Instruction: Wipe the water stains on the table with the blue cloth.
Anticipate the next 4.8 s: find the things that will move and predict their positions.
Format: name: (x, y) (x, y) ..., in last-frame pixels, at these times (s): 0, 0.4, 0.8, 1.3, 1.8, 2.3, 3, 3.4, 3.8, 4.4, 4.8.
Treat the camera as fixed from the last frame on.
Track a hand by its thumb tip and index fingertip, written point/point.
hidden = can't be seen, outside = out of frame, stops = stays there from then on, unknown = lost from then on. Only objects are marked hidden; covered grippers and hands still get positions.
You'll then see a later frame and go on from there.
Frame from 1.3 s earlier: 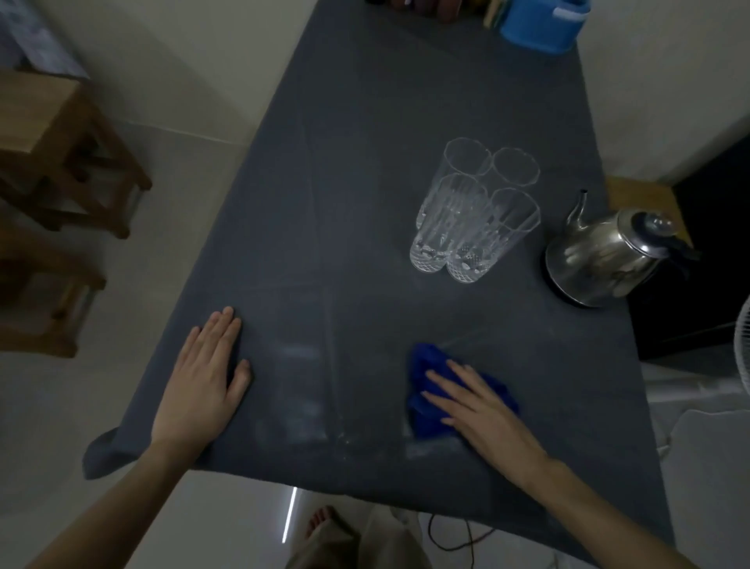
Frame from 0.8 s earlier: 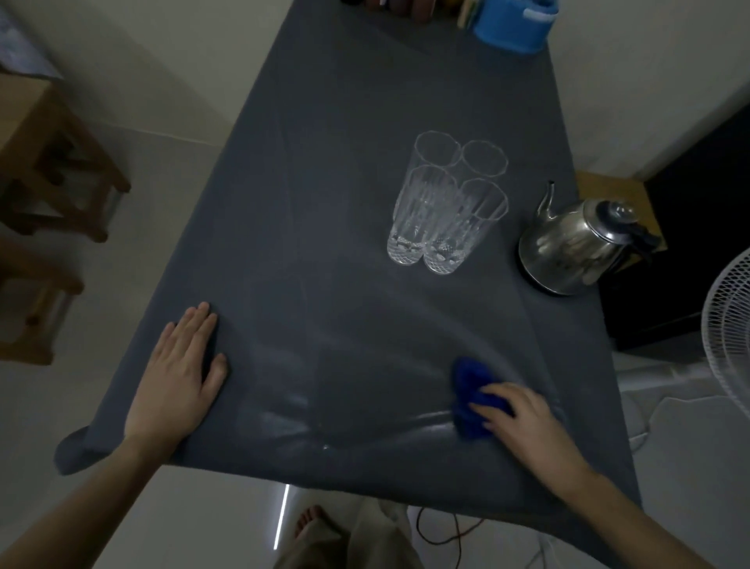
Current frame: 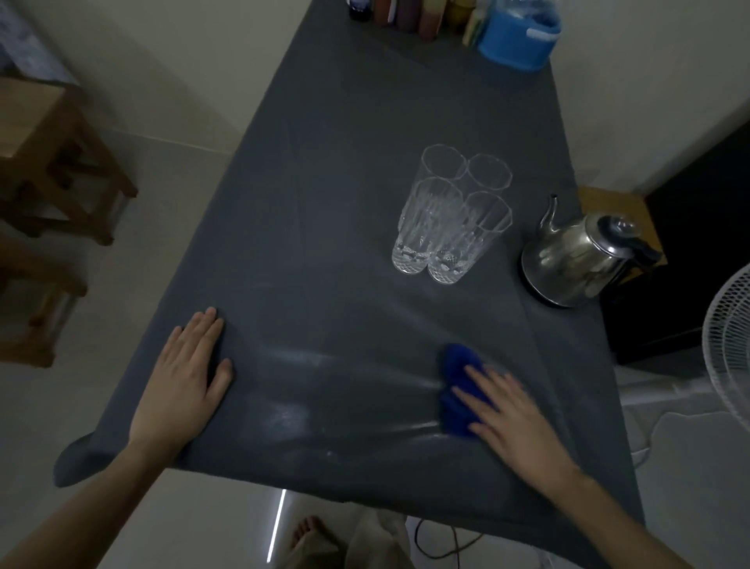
blue cloth: (471, 391) (413, 401) (311, 414) (519, 370) (301, 369) (406, 343) (300, 365) (428, 347) (307, 441) (365, 422) (442, 385)
right hand: (469, 419)/(457, 384) (402, 433)/(388, 400) (314, 442)/(293, 418) (500, 369)/(506, 352) (290, 400)/(281, 370) (400, 365)/(382, 338) (292, 395)/(273, 368) (421, 371)/(409, 345) (302, 481)/(284, 459) (353, 459)/(334, 432) (440, 412)/(423, 380)

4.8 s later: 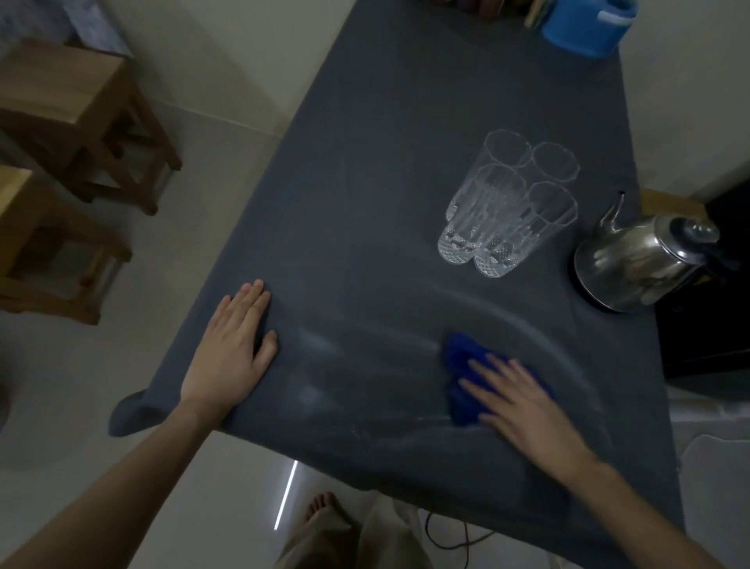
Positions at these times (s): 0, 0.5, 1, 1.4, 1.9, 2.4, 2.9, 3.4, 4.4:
blue cloth: (483, 379) (313, 405) (591, 386) (385, 356) (573, 426) (355, 433) (545, 389) (401, 387) (525, 424)
left hand: (277, 328)/(265, 288) (280, 329)/(270, 290) (279, 329)/(267, 290) (277, 327)/(266, 290) (294, 344)/(281, 307) (306, 378)/(301, 342) (299, 381)/(290, 349) (324, 386)/(296, 342) (463, 389)/(450, 354)
right hand: (479, 406)/(462, 372) (312, 433)/(292, 406) (572, 391)/(568, 373) (367, 384)/(361, 358) (559, 450)/(541, 420) (356, 483)/(335, 462) (537, 417)/(523, 385) (414, 424)/(389, 398) (530, 464)/(508, 427)

